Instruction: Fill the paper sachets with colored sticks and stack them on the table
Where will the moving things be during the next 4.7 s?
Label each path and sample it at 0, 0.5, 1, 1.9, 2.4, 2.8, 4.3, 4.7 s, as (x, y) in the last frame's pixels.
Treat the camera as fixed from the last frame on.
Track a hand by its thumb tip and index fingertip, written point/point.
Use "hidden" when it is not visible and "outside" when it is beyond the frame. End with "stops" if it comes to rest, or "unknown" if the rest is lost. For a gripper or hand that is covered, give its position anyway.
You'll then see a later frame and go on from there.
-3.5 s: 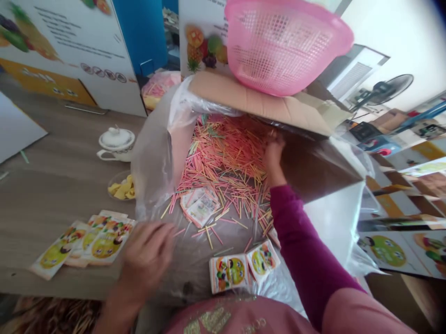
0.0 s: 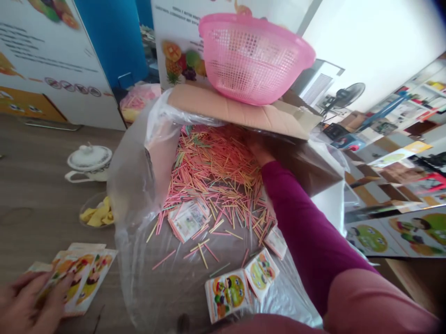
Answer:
bunch of colored sticks: hidden hidden hidden (247, 207) (242, 213) (239, 213) hidden hidden

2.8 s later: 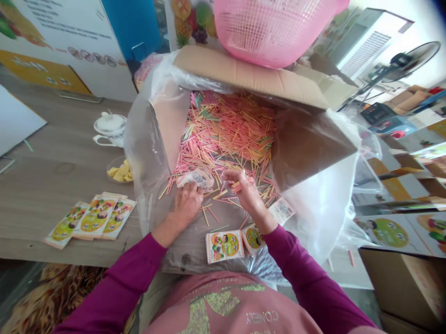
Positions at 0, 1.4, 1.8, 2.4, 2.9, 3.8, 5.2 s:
fruit-print paper sachet: (197, 180) hidden hidden (96, 218) stops
bunch of colored sticks: hidden hidden hidden (259, 131) (234, 194) (238, 186) (223, 181)
right hand: (240, 168)/(225, 174) (238, 122)/(239, 127) unknown

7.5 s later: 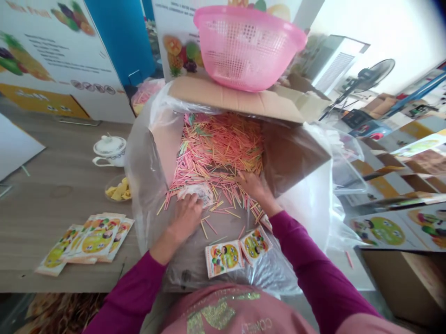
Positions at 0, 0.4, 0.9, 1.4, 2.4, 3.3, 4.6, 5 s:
fruit-print paper sachet: (196, 194) (196, 194) (196, 194) (196, 194) (196, 199) (203, 214) (118, 241) (118, 241)
bunch of colored sticks: hidden (242, 182) (240, 187) (232, 195) (231, 197) hidden hidden hidden
left hand: (199, 208)/(201, 208) (199, 205)/(200, 208) (193, 202)/(197, 204) (193, 206)/(198, 207) (192, 203)/(192, 209) (209, 221)/(207, 213) (181, 224)/(189, 222) (201, 207)/(204, 208)

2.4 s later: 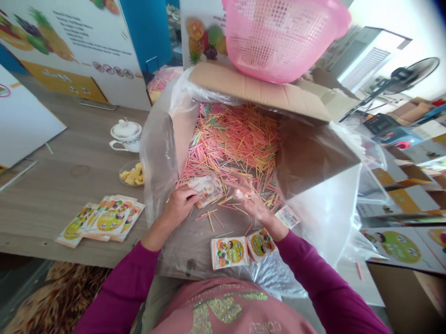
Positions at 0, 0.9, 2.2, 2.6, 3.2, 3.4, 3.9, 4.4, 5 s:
fruit-print paper sachet: (206, 190) (213, 206) (128, 223) stops
fruit-print paper sachet: hidden (206, 184) (206, 184) (206, 184) (206, 184) (206, 184) (206, 184) (208, 187) (213, 192)
bunch of colored sticks: hidden hidden hidden (256, 181) (259, 172) (260, 167) (232, 185) (249, 177) (237, 180)
left hand: (201, 194)/(200, 200) (218, 213)/(216, 206) (189, 214)/(197, 212) (209, 199)/(211, 201) (207, 194)/(207, 197) (204, 195)/(205, 198) (202, 196)/(205, 200) (208, 191)/(205, 196) (221, 196)/(217, 198)
right hand: (232, 190)/(219, 184) (235, 157)/(223, 154) unknown

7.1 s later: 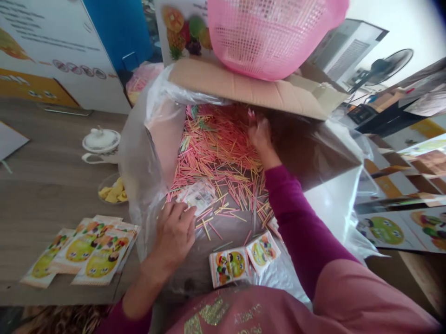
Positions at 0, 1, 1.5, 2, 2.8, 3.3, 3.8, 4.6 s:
fruit-print paper sachet: (197, 198) (197, 198) (197, 198) (197, 198) (197, 198) (197, 198) (199, 203) (207, 209)
bunch of colored sticks: (252, 118) (245, 192) (253, 185) (233, 195) (249, 182) (254, 184) (249, 188) (238, 200)
left hand: (191, 215)/(198, 210) (205, 205)/(204, 207) (200, 205)/(203, 208) (199, 204)/(200, 205) (199, 208)/(202, 207) (196, 204)/(197, 210) (201, 206)/(195, 211) (222, 216)/(216, 215)
right hand: (256, 128)/(243, 137) (237, 190)/(226, 186) (244, 177)/(238, 178) (227, 194)/(221, 195) (238, 180)/(241, 184) (245, 174)/(241, 180) unknown

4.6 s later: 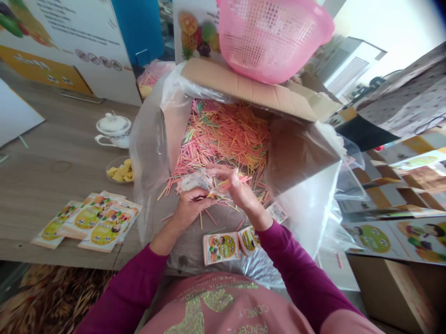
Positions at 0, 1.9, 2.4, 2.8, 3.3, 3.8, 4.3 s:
fruit-print paper sachet: (204, 193) hidden (105, 226) stops
bunch of colored sticks: hidden hidden (242, 175) (247, 181) (233, 168) (243, 168) (243, 177)
right hand: (233, 167)/(203, 176) (262, 85)/(251, 93) (235, 168)/(242, 175) (239, 178)/(233, 176) (226, 170)/(226, 169) (234, 166)/(238, 172) (239, 164)/(243, 173)

